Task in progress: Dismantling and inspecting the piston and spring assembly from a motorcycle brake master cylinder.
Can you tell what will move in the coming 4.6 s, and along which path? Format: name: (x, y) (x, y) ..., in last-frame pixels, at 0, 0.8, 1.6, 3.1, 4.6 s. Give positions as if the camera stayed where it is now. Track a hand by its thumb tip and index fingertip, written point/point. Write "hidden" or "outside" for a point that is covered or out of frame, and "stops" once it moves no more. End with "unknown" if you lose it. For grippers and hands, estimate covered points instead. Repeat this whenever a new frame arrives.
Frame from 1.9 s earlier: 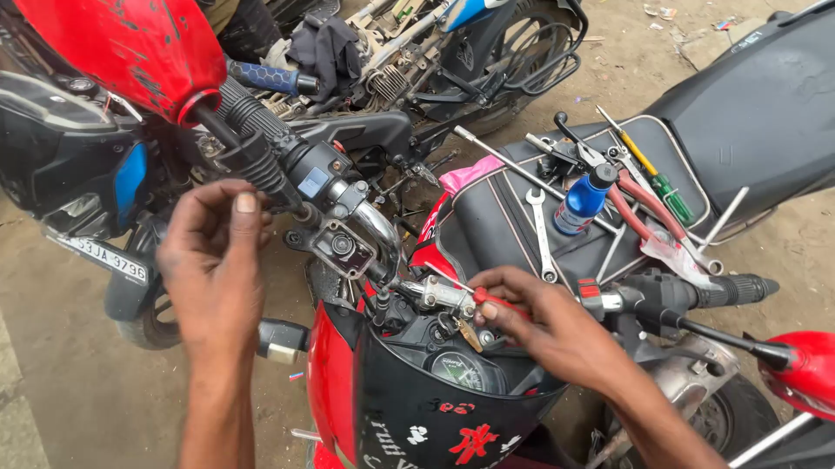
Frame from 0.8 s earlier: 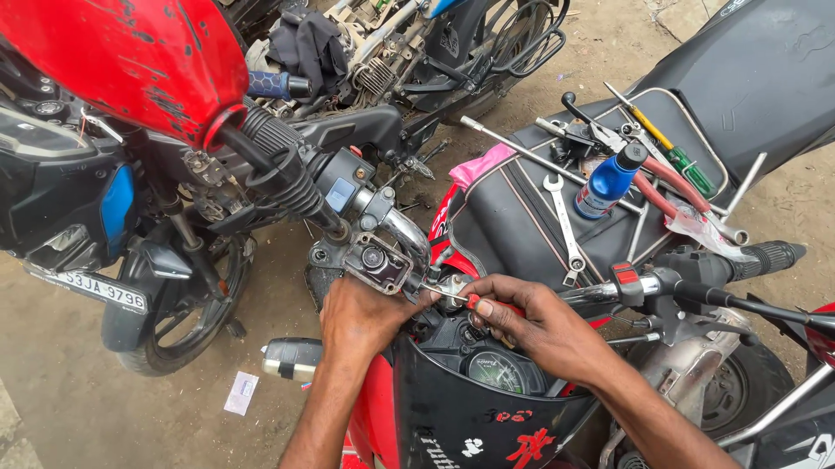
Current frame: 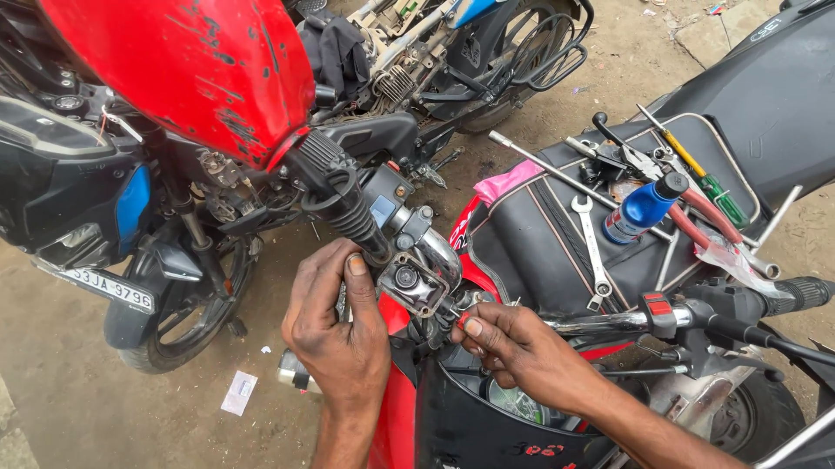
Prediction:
small red-handled screwdriver: (465, 319) (462, 312) (475, 311) (536, 336) (432, 403)
left hand: (356, 253)/(355, 237) (405, 260)/(366, 235) (351, 241)/(359, 228) (355, 253)/(371, 240) (335, 253)/(353, 243)
right hand: (466, 320)/(460, 346) (468, 313)/(463, 345) (485, 330)/(470, 308) (556, 355)/(541, 342) (432, 452)/(440, 411)

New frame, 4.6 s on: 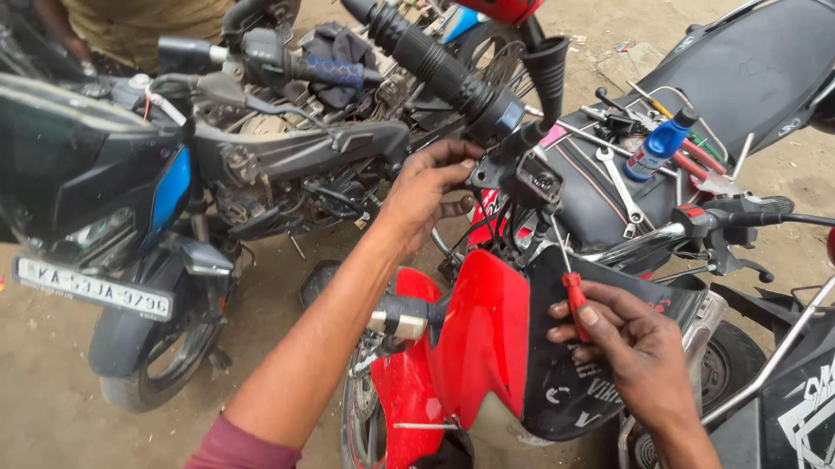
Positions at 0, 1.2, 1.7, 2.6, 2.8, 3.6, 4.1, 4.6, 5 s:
small red-handled screwdriver: (571, 280) (462, 252) (432, 216) (442, 203) (441, 199) (454, 203) (421, 164) (431, 182) (428, 181)
left hand: (470, 163)/(482, 154) (440, 181)/(453, 162) (432, 152)/(452, 146) (453, 140)/(481, 133) (448, 135)/(474, 122) (438, 142)/(464, 117) (432, 149)/(463, 111) (430, 154)/(459, 116) (426, 161)/(465, 134)
right hand: (589, 312)/(575, 291) (456, 270)/(459, 254) (416, 227)/(438, 223) (424, 206)/(452, 207) (426, 203)/(452, 205) (442, 209)/(461, 206) (393, 161)/(445, 173) (425, 184)/(455, 177) (425, 187)/(443, 169)

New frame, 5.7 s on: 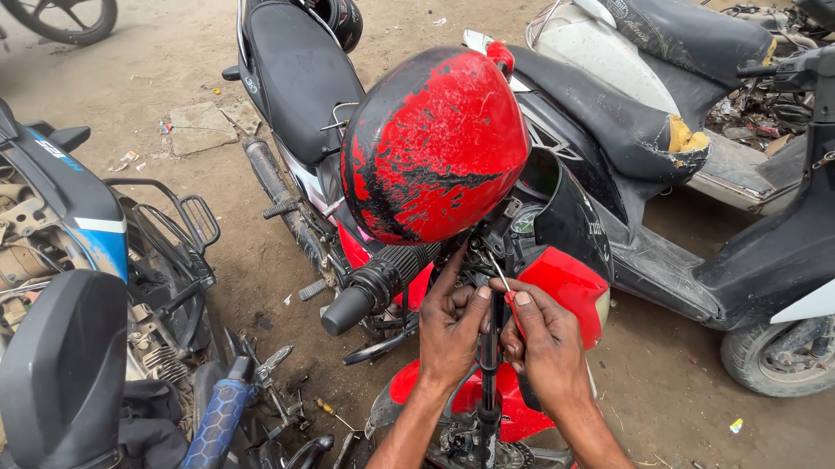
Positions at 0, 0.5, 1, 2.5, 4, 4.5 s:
small red-handled screwdriver: (510, 297) (509, 287) (504, 286) (547, 348) (536, 281) (515, 265)
left hand: (486, 289)/(464, 241) (488, 290)/(464, 237) (494, 289)/(473, 239) (497, 273)/(503, 223) (437, 196)/(454, 169) (439, 211)/(460, 184)
right hand: (521, 295)/(493, 287) (517, 285)/(493, 280) (507, 280)/(483, 281) (551, 354)/(525, 342) (534, 285)/(533, 266) (508, 275)/(515, 249)

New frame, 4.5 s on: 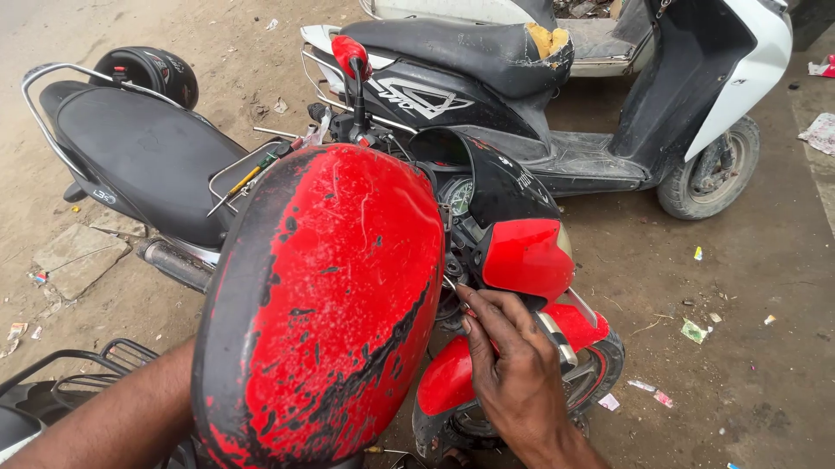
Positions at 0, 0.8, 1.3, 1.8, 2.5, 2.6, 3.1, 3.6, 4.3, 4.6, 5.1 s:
small red-handled screwdriver: (470, 305) (506, 267) (475, 282) (484, 277) (479, 282) (478, 271) (478, 274) (502, 253) (495, 287) (492, 307) (492, 336)
left hand: (372, 249)/(378, 209) (355, 259)/(366, 219) (354, 264)/(365, 225) (354, 270)/(366, 230) (355, 275)/(369, 236) (355, 276)/(370, 236) (353, 279)/(368, 240) (352, 281)/(370, 243) (347, 282)/(364, 245) (372, 277)/(400, 212) (459, 467)/(458, 374)
right hand: (467, 321)/(462, 287) (496, 280)/(483, 265) (463, 273)/(467, 275) (481, 286)/(471, 269) (472, 295)/(468, 265) (477, 288)/(469, 257) (475, 289)/(474, 262) (488, 258)/(482, 249) (495, 302)/(488, 292) (490, 317)/(478, 288) (499, 347)/(469, 325)

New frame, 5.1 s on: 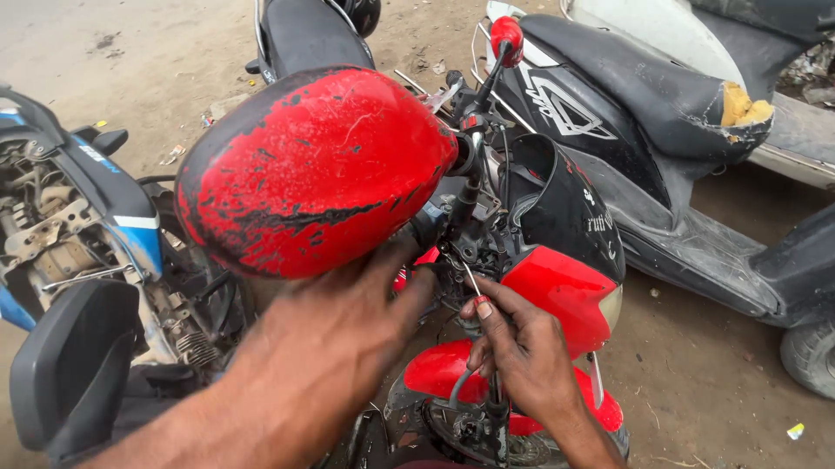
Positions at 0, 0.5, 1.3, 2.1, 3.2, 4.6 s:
small red-handled screwdriver: (481, 301) (483, 321) (484, 294) (505, 288) (483, 294) (473, 285)
left hand: (384, 346)/(422, 276) (450, 297)/(437, 279) (452, 293)/(439, 251) (451, 292)/(445, 254) (439, 269)/(441, 252) (435, 253)/(442, 259)
right hand: (481, 309)/(468, 285) (480, 329)/(468, 298) (493, 295)/(480, 279) (512, 293)/(495, 269) (491, 298)/(481, 273) (482, 284)/(465, 262)

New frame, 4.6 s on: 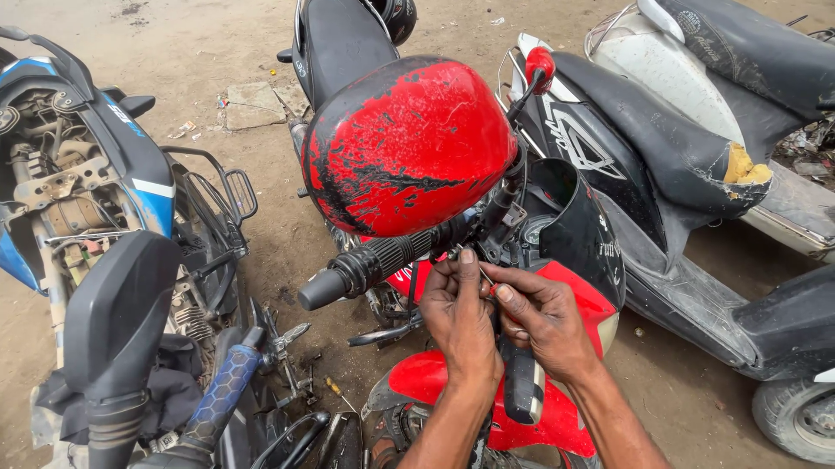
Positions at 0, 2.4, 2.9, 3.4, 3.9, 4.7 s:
small red-handled screwdriver: (496, 289) hidden hidden outside (408, 79) (497, 74)
small brake piston and spring assembly: (457, 254) hidden hidden hidden (478, 105) (489, 106)

